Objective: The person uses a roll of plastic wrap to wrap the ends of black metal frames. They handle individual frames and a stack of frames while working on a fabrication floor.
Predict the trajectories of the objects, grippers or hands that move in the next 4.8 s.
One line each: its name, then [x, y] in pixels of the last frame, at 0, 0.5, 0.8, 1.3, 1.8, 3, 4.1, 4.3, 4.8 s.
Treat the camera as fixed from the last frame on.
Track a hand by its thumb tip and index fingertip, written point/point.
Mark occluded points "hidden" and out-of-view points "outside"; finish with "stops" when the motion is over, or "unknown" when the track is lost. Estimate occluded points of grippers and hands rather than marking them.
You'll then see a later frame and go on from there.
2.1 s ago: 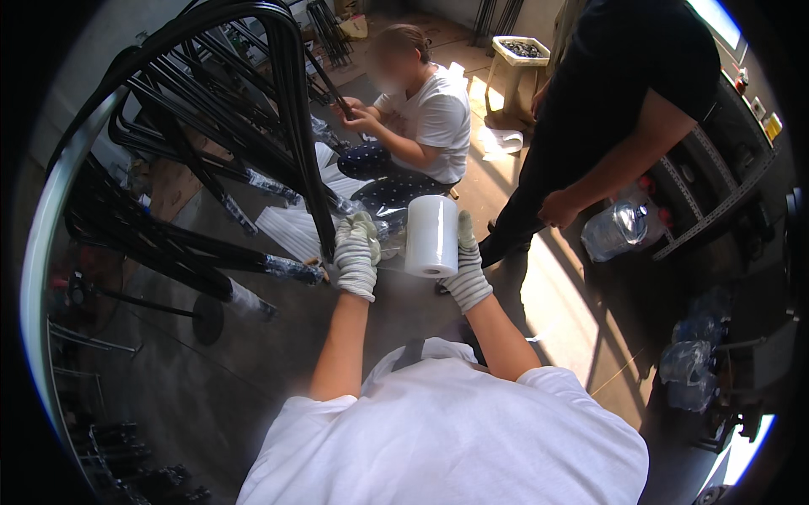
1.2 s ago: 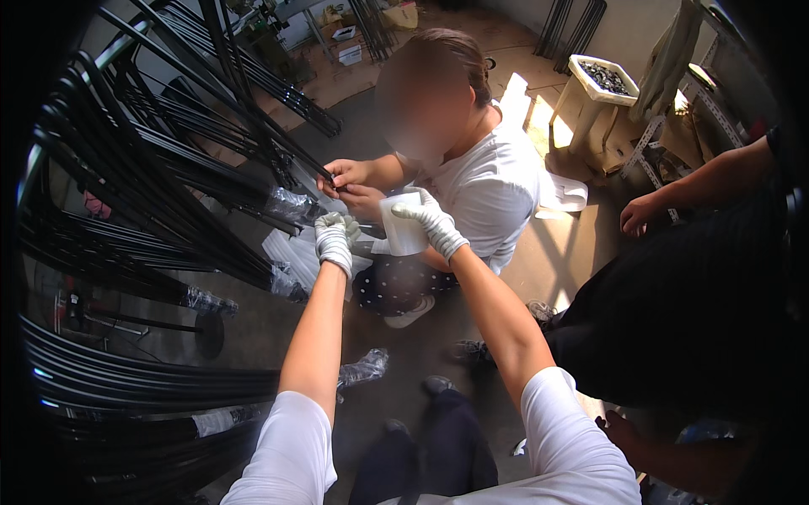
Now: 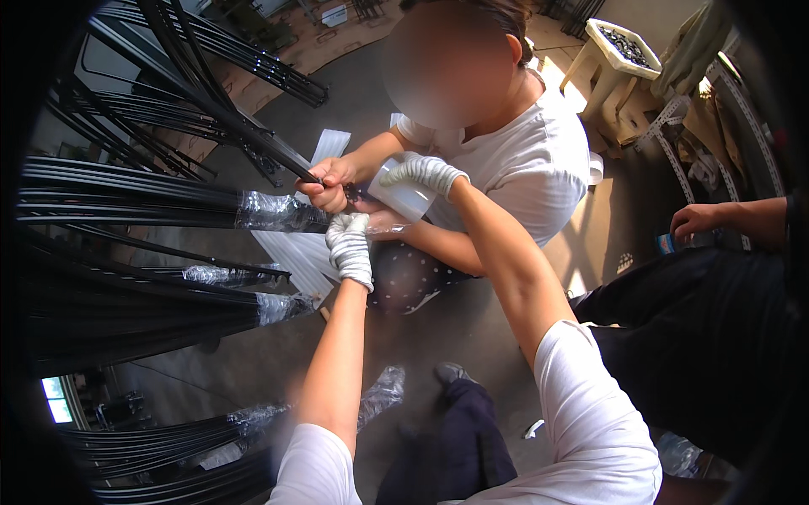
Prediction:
small roll of clear plastic wrap: [401, 188] [401, 186] [388, 176] [377, 182] [411, 229] [384, 301] [499, 485] [512, 450] [409, 494]
left hand: [364, 212]/[357, 221] [361, 214]/[354, 224] [355, 212]/[350, 220] [348, 222]/[342, 226] [335, 233]/[331, 219] [312, 199]/[304, 187] [362, 142]/[354, 157] [364, 171]/[379, 182] [325, 346]/[351, 362]
right hand: [383, 182]/[386, 170] [381, 180]/[379, 162] [373, 175]/[364, 142] [370, 193]/[346, 150] [399, 210]/[383, 193] [387, 264]/[363, 233] [535, 484]/[516, 383] [567, 462]/[545, 319] [442, 490]/[387, 442]

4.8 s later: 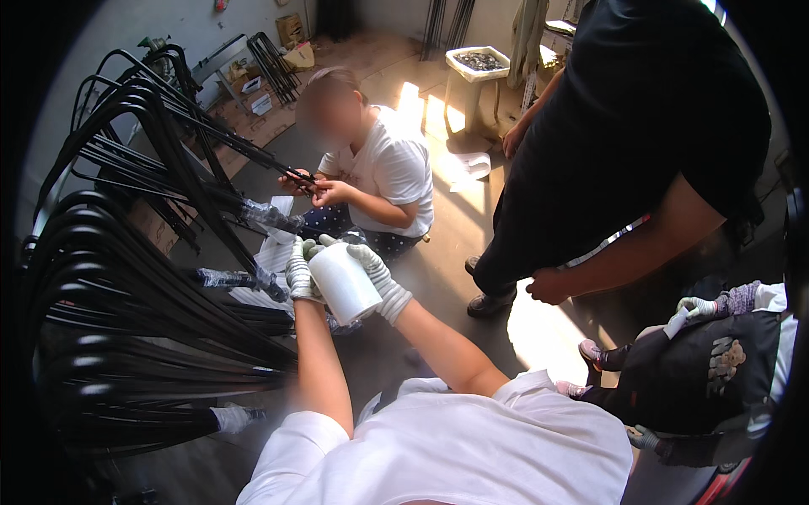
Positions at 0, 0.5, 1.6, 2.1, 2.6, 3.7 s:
small roll of clear plastic wrap: [345, 283] [342, 290] [347, 274] [338, 247] [370, 250] [346, 272]
left hand: [294, 236]/[308, 241] [266, 239]/[280, 244] [263, 248]/[280, 251] [259, 248]/[273, 245] [217, 268]/[238, 219] [280, 261]/[285, 246]
right hand: [351, 242]/[324, 238] [371, 244]/[300, 245] [370, 230]/[313, 248] [362, 210]/[310, 226] [405, 195]/[322, 189] [358, 229]/[298, 243]

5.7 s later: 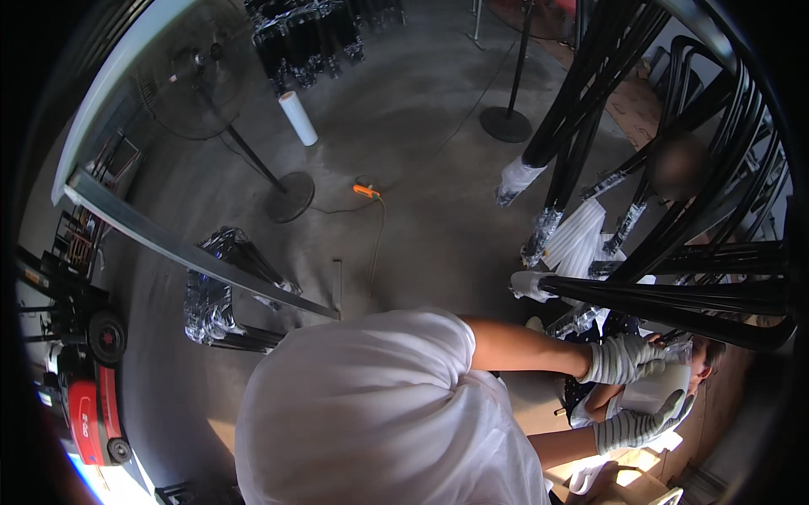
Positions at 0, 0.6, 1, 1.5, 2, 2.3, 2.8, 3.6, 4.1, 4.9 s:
small roll of clear plastic wrap: [656, 385] [477, 374] [377, 378] [359, 388] [464, 469] [517, 433] [435, 393] [421, 175] [487, 115] [562, 93]
left hand: [659, 374]/[678, 349] [440, 352]/[446, 341] [307, 337]/[311, 325] [339, 358]/[349, 365] [489, 478]/[500, 478] [486, 486]/[494, 487] [426, 328]/[428, 331] [402, 153]/[405, 156] [483, 105]/[486, 109] [555, 87]/[578, 99]
right hand: [658, 406]/[668, 410] [540, 370]/[556, 350] [436, 341]/[434, 309] [406, 367]/[403, 333] [529, 458]/[512, 436] [542, 449]/[531, 424] [465, 395]/[441, 374] [441, 163]/[430, 173] [509, 109]/[497, 117] [568, 87]/[578, 108]

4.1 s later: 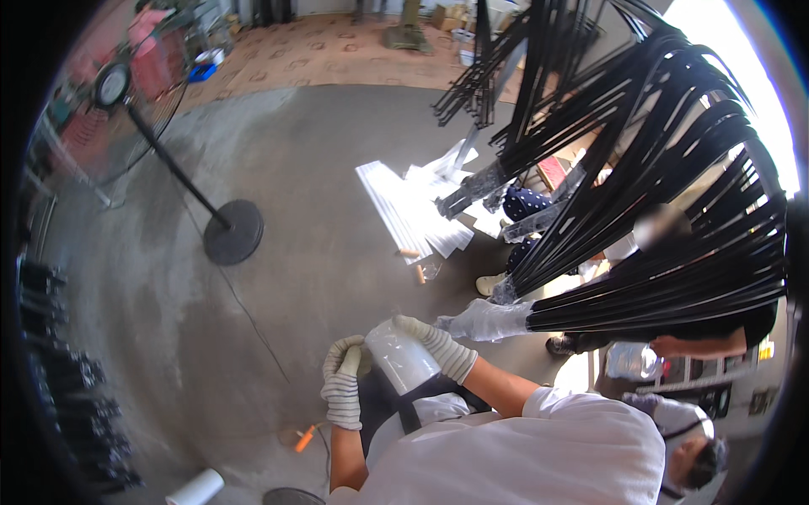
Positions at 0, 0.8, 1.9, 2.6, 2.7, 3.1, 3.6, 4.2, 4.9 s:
small roll of clear plastic wrap: [402, 355] [401, 203] [442, 117] [409, 123] [410, 126] [415, 134] [422, 126] [428, 110] [425, 132]
left hand: [356, 346]/[360, 342] [391, 210]/[412, 179] [438, 74]/[447, 83] [459, 81]/[456, 91] [459, 80]/[458, 90] [424, 78]/[449, 104] [430, 82]/[453, 98] [439, 75]/[452, 94] [432, 86]/[438, 98]
right hand: [403, 317]/[388, 331] [415, 192]/[439, 196] [480, 125]/[459, 100] [434, 139]/[445, 109] [433, 140]/[446, 112] [439, 149]/[443, 120] [446, 126]/[448, 119] [453, 133]/[453, 108] [453, 143]/[453, 118]

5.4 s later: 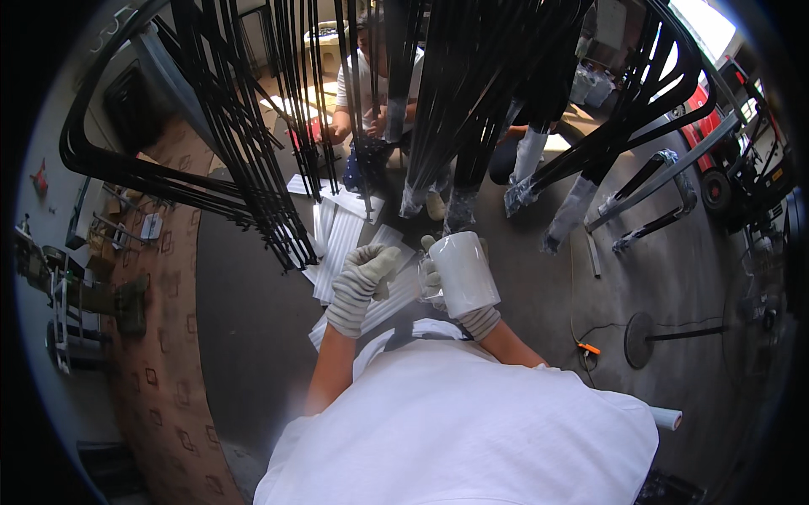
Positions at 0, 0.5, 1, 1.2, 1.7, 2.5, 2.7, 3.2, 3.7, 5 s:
small roll of clear plastic wrap: [464, 273] [463, 276] [449, 275] [437, 281] [439, 284] [440, 284] [443, 281] [488, 310] [625, 328] [670, 171]
left hand: [394, 250]/[388, 271] [400, 251]/[407, 254] [414, 268]/[413, 247] [396, 261]/[403, 251] [381, 249]/[385, 261] [406, 273]/[404, 268] [394, 261]/[393, 260] [433, 274]/[428, 270] [566, 259]/[562, 260] [611, 119]/[580, 92]
right hand: [483, 240]/[428, 242] [457, 257]/[420, 251] [476, 245]/[434, 245] [470, 244]/[419, 253] [474, 243]/[415, 260] [472, 247]/[419, 257] [475, 245]/[423, 253] [530, 290]/[489, 277] [651, 323]/[623, 295] [693, 176]/[662, 154]

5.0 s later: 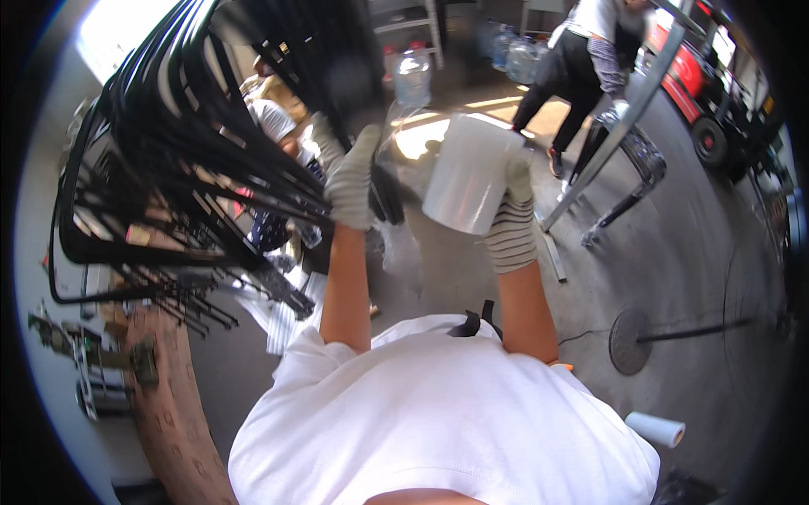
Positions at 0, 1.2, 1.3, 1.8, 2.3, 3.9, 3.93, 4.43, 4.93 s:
small roll of clear plastic wrap: [471, 174] [413, 108] [410, 115] [464, 218] [352, 348] [200, 322] [196, 321] [109, 278] [127, 265]
left hand: [367, 137]/[328, 123] [367, 115]/[364, 108] [371, 125]/[371, 118] [384, 273]/[411, 241] [307, 374]/[317, 334] [190, 321]/[192, 301] [187, 318]/[188, 296] [137, 291]/[132, 259] [136, 277]/[131, 257]
right hand: [520, 164]/[468, 145] [443, 84]/[414, 82] [450, 88]/[424, 85] [515, 177]/[415, 194] [361, 307]/[324, 332] [188, 313]/[193, 296] [181, 313]/[190, 292] [97, 285]/[111, 231] [117, 256]/[123, 226]

